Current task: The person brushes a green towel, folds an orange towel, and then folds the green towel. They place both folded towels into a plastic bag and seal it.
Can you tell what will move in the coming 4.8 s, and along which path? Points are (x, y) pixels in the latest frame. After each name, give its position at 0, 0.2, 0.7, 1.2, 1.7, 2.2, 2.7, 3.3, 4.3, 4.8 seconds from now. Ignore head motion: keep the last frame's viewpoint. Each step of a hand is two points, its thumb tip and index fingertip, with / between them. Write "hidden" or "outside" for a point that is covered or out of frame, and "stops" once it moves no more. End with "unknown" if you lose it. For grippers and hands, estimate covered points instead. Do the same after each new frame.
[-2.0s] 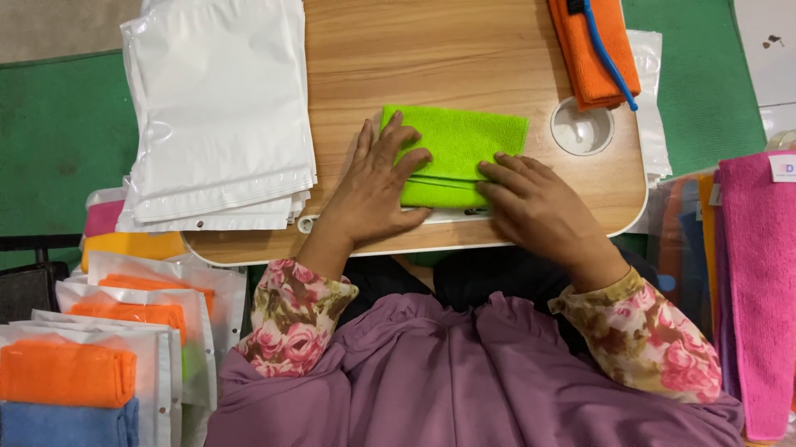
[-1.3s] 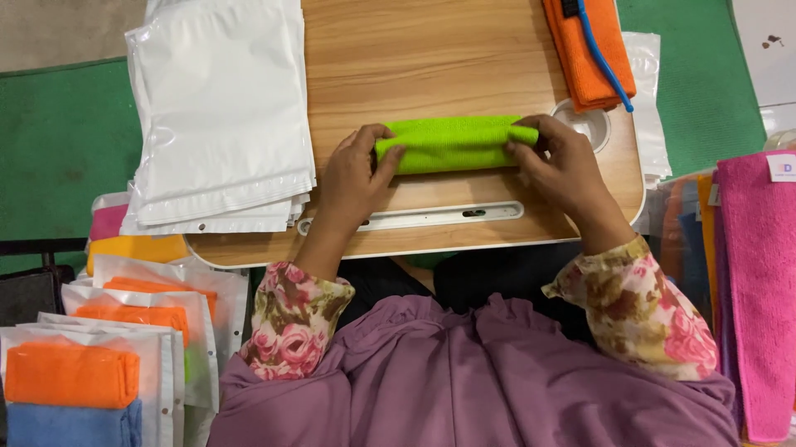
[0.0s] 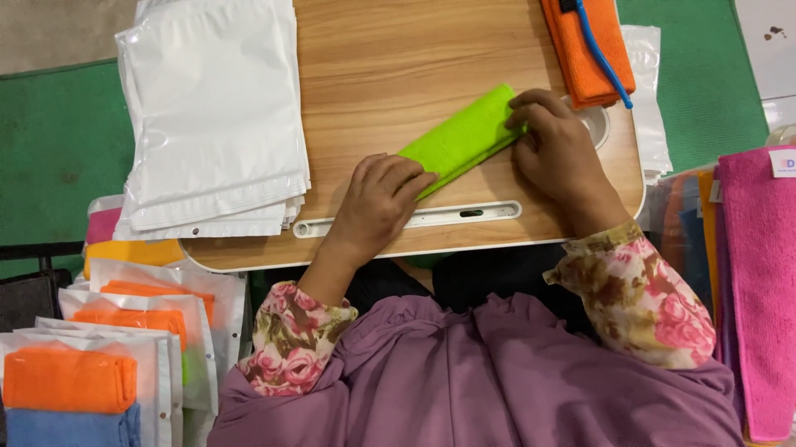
lime green towel: (454, 143) (457, 143) (463, 143) (487, 122) (524, 46) (541, 42) (535, 38) (544, 39) stops
folded orange towel: (587, 41) (587, 41) (587, 41) (587, 41) (591, 22) (595, 22) (590, 17) (597, 25) stops
blue brush with black bristles: (593, 47) (593, 47) (593, 47) (593, 47) (583, 31) (593, 31) (587, 26) (592, 37) stops
white and clear plastic zip bag: (215, 112) (215, 112) (215, 112) (215, 112) (215, 112) (215, 112) (215, 112) (215, 112) (192, 107) (188, 78)
left hand: (427, 197)/(433, 176) (430, 197)/(432, 166) (432, 195)/(434, 156) (494, 201)/(491, 144) (533, 124)/(537, 67) (558, 120)/(557, 67) (554, 124)/(548, 63) (268, 192)/(260, 157) (202, 204)/(195, 190) (169, 162)/(157, 132)
right hand: (522, 135)/(511, 123) (504, 139)/(513, 128) (497, 134)/(526, 104) (538, 77)/(535, 71) (596, 71)/(592, 46) (603, 67)/(602, 46) (579, 65)/(583, 49) (552, 84)/(563, 80) (407, 134)/(412, 116) (418, 134)/(425, 116)

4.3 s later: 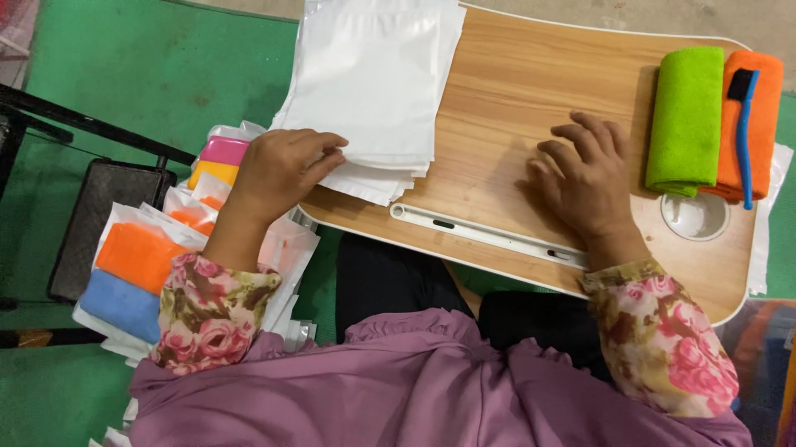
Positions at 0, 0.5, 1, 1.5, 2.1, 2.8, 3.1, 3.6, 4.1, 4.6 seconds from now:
white and clear plastic zip bag: (367, 75) (376, 51) (542, 48) (541, 49) (542, 52) (539, 59) (525, 58) (523, 54) (525, 59) (527, 61)
left hand: (340, 156)/(341, 143) (337, 112)/(339, 85) (563, 122)/(580, 106) (520, 149)/(538, 128) (521, 135)/(523, 112) (526, 145)/(527, 119) (535, 153)/(530, 127) (528, 140)/(528, 129) (527, 140)/(536, 128) (528, 138)/(535, 128)
right hand: (534, 159)/(545, 145) (543, 163)/(553, 150) (639, 131)/(637, 105) (598, 137)/(646, 99) (568, 143)/(557, 125) (555, 148)/(554, 140) (555, 144)/(555, 138) (548, 153)/(542, 134) (544, 157)/(537, 141) (538, 160)/(529, 144)

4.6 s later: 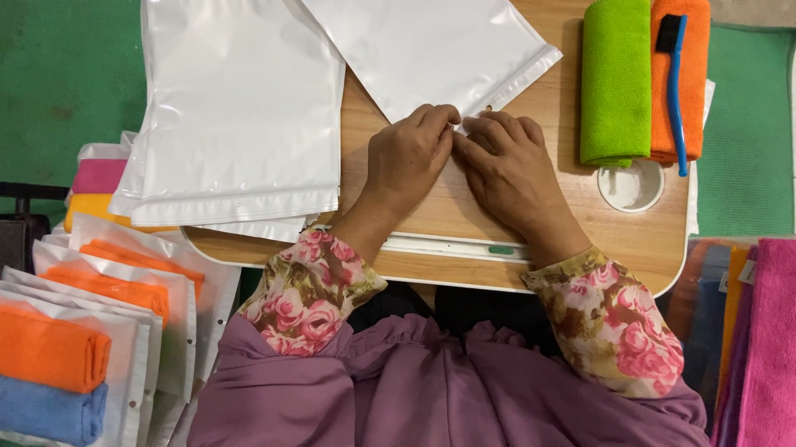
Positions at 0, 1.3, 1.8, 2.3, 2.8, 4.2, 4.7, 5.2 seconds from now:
lime green towel: (616, 81) (616, 81) (616, 81) (616, 81) (616, 81) (573, 108) (571, 149) (585, 155)
white and clear plastic zip bag: (429, 37) (458, 37) (463, 33) (473, 30) (456, 36) (438, 27) (435, 25) (433, 20)
left hand: (447, 131)/(452, 120) (455, 123)/(464, 111) (452, 120)/(474, 95) (466, 122)/(492, 101) (444, 116)/(473, 91) (431, 119)/(455, 85) stops
right hand: (463, 154)/(450, 136) (469, 148)/(464, 125) (470, 157)/(490, 106) (470, 153)/(499, 105) (569, 110)/(575, 95) (575, 126)/(597, 107) (594, 161)/(596, 160) (599, 163)/(609, 161)

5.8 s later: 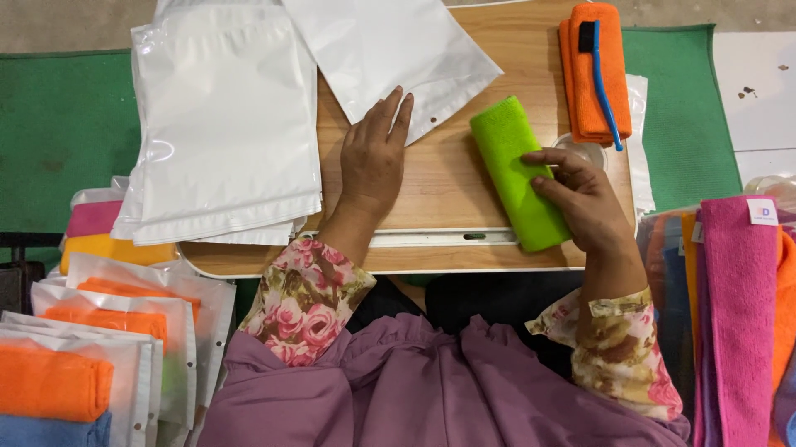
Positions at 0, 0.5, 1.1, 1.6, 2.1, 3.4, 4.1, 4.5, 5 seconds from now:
lime green towel: (522, 173) (463, 179) (449, 165) (443, 147) (426, 117) (385, 58) (396, 60) stops
blue brush with black bristles: (598, 83) (598, 83) (598, 83) (598, 83) (598, 83) (598, 83) (598, 83) (601, 84) (514, 97)
white and clear plastic zip bag: (389, 47) (418, 41) (437, 46) (453, 71) (443, 68) (430, 63) (432, 70) (440, 68) (431, 67)
left hand: (393, 126)/(412, 98) (406, 132)/(423, 101) (421, 138)/(444, 111) (430, 151)/(457, 121) (428, 155)/(458, 123) (440, 154)/(461, 127) (436, 167)/(460, 131) (444, 154)/(461, 139) (443, 154)/(428, 159)
right hand: (534, 179)/(528, 157) (473, 181)/(463, 150) (460, 164)/(468, 145) (461, 187)/(466, 137) (452, 146)/(451, 121) (415, 111)/(401, 86) (514, 162)/(499, 146) (603, 103)/(607, 84) (518, 115)/(517, 105)

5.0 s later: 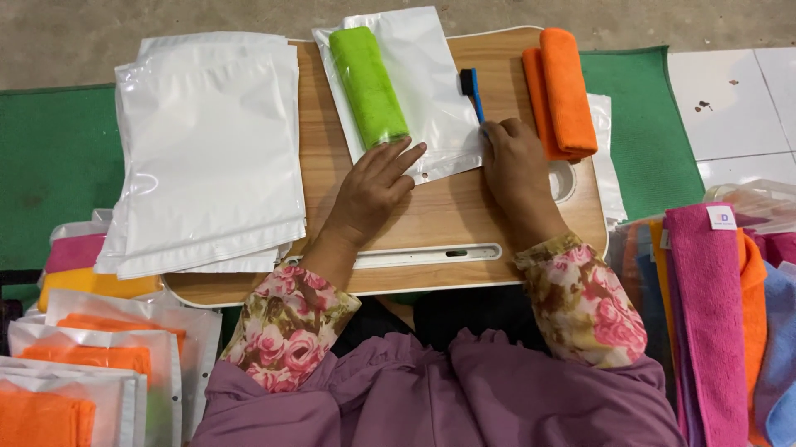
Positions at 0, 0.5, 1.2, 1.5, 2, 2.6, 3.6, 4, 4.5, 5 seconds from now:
folded orange towel: (561, 96) (558, 94) (537, 122) (464, 191) (504, 209) (463, 248) (459, 241) (462, 214) (458, 194) (457, 189)
white and clear plastic zip bag: (402, 97) (400, 95) (402, 101) (402, 101) (402, 101) (405, 97) (408, 108) (411, 111) stops
left hand: (419, 176)/(405, 182) (410, 178)/(408, 184) (444, 191)/(431, 154) (461, 160)/(390, 105) (441, 179)/(410, 119) (414, 154)/(419, 127) (427, 165)/(427, 136) (429, 177)/(428, 150) (433, 191)/(436, 168) (449, 181)/(461, 161)
right hand: (488, 137)/(486, 127) (538, 119)/(539, 88) (568, 153)/(575, 108) (503, 204)/(497, 166) (523, 218)/(518, 193) (482, 244)/(469, 222) (472, 236)/(459, 198) (475, 214)/(482, 191) (486, 199)/(490, 187) (470, 246)/(464, 222)

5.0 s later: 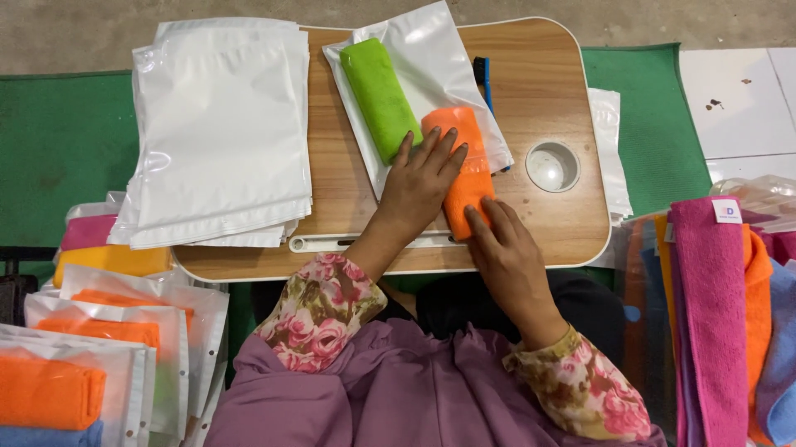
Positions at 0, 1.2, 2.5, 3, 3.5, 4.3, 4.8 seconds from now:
folded orange towel: (460, 171) (430, 101) (422, 89) (422, 89) (422, 87) (454, 81) (460, 79)
blue brush with black bristles: (490, 102) (490, 102) (496, 108) (522, 106) (563, 158) stops
white and clear plastic zip bag: (418, 102) (417, 113) (412, 113) (411, 113) (409, 112) (479, 93) (482, 96)
left hand: (453, 167)/(465, 147) (457, 176)/(465, 156) (441, 208)/(444, 176) (440, 205)/(444, 175) (443, 203)/(443, 165) (411, 92)/(421, 86) (413, 79)/(426, 83)
right hand: (471, 230)/(467, 206) (443, 202)/(434, 188) (510, 145)/(511, 124) (519, 147)/(520, 136) (491, 171)/(481, 161) (523, 81)/(525, 84) (533, 78)/(535, 84)

